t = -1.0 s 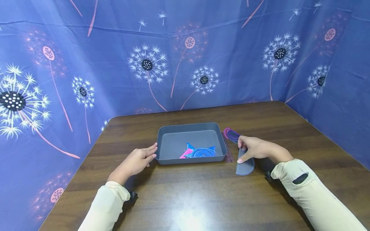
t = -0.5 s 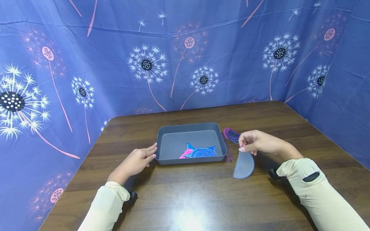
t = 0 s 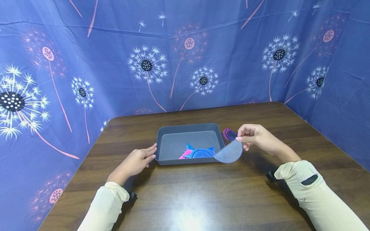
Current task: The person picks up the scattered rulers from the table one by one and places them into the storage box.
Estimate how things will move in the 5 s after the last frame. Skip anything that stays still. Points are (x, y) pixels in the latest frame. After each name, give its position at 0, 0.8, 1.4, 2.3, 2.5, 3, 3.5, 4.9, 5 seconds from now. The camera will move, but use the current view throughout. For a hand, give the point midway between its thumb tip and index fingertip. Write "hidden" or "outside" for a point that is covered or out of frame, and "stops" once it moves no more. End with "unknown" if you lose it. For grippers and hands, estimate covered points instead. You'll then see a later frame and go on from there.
clear frosted protractor: (230, 153) (216, 149) (207, 152) (204, 153) stops
right hand: (243, 140) (231, 142) (221, 152) (219, 159) (219, 159) (219, 156) (232, 129) (235, 137) (235, 137)

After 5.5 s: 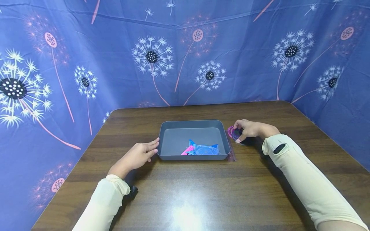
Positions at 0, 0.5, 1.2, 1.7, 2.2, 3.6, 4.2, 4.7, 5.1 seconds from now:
translucent teal protractor: (238, 135) (239, 136) (247, 139) (240, 124) (217, 128) (197, 150) stops
right hand: (240, 137) (241, 135) (245, 132) (244, 113) (228, 120) (210, 151) (211, 149) (223, 131) (235, 133)

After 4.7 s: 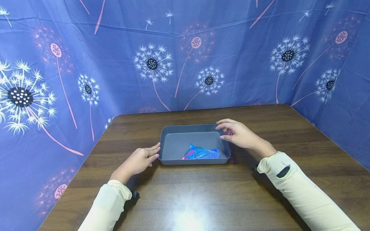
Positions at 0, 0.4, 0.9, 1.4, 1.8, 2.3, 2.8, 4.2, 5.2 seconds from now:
bright pink protractor: (231, 133) (231, 133) (236, 138) (237, 139) (238, 140) (238, 140) (239, 142) (250, 133) (211, 143)
right hand: (222, 134) (235, 136) (239, 143) (241, 140) (243, 140) (243, 142) (243, 143) (258, 124) (222, 136)

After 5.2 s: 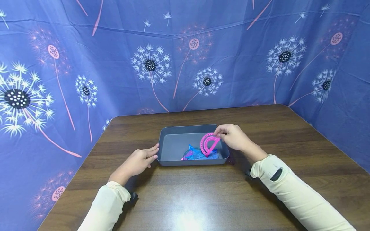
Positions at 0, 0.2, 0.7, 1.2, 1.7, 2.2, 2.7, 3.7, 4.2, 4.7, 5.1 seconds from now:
bright pink protractor: (209, 144) (207, 149) (202, 153) stops
right hand: (221, 136) (217, 141) (209, 152) (209, 154) (211, 148) (226, 131) (230, 140) (231, 149) (234, 149) (234, 149) (237, 149)

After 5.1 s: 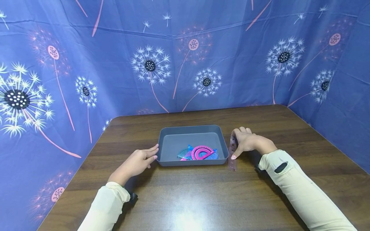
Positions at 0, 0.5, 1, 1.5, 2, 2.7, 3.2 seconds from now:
translucent pink stencil ruler: (233, 152) (237, 157) (240, 148) (236, 130) (209, 134) (192, 142) (192, 144)
right hand: (237, 149) (244, 143) (251, 132) (248, 115) (220, 126) (210, 150) (209, 156)

